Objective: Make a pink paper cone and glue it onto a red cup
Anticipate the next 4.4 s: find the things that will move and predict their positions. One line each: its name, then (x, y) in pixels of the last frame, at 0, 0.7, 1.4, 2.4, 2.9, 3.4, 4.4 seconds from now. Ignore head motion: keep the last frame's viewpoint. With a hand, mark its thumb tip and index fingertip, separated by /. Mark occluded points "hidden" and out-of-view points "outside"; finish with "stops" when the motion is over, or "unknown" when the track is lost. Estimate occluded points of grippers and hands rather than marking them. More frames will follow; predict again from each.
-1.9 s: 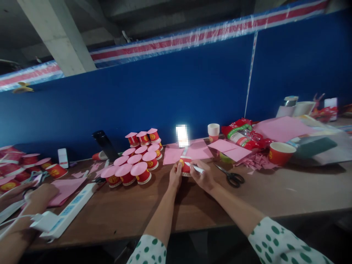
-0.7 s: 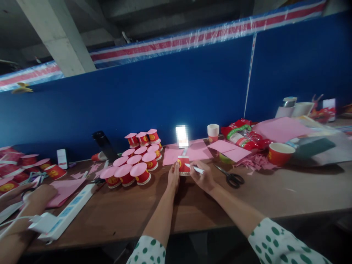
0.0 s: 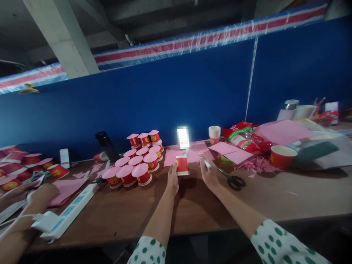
white marker pen: (206, 163) (192, 170) (191, 169) (192, 171) (192, 171) (192, 170) (194, 168)
left hand: (176, 163)/(180, 162) (175, 162)/(179, 162) (173, 162)/(178, 162) (172, 162)/(178, 162) (177, 164)/(178, 163) (179, 164)/(180, 162) (184, 167)/(183, 161)
right hand: (202, 160)/(198, 159) (195, 174)/(190, 162) (193, 172)/(190, 163) (196, 178)/(188, 167) (192, 174)/(188, 166) (191, 172)/(188, 165) (193, 170)/(190, 163)

